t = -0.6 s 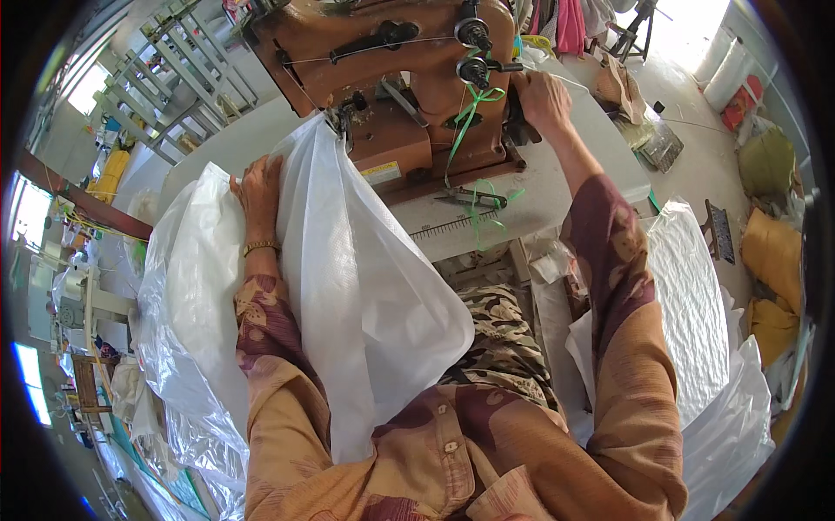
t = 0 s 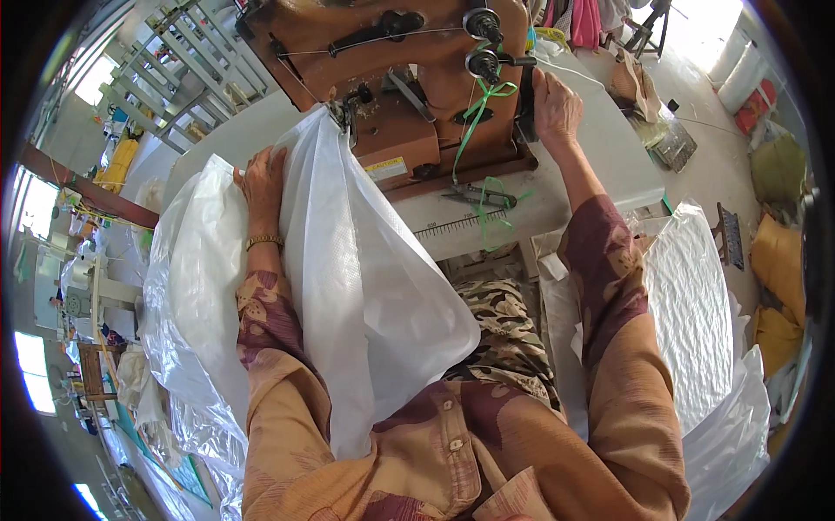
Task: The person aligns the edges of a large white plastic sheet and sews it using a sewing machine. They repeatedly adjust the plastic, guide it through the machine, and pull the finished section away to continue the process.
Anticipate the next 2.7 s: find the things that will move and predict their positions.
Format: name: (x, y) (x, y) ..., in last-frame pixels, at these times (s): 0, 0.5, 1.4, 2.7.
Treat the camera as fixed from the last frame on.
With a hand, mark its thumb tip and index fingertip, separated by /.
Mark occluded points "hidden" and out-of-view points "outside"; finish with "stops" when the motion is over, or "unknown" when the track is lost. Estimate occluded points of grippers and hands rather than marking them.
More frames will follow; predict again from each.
left hand: (282, 151)/(272, 149) (280, 154)/(271, 151) (284, 151)/(274, 150) (271, 172)/(278, 151)

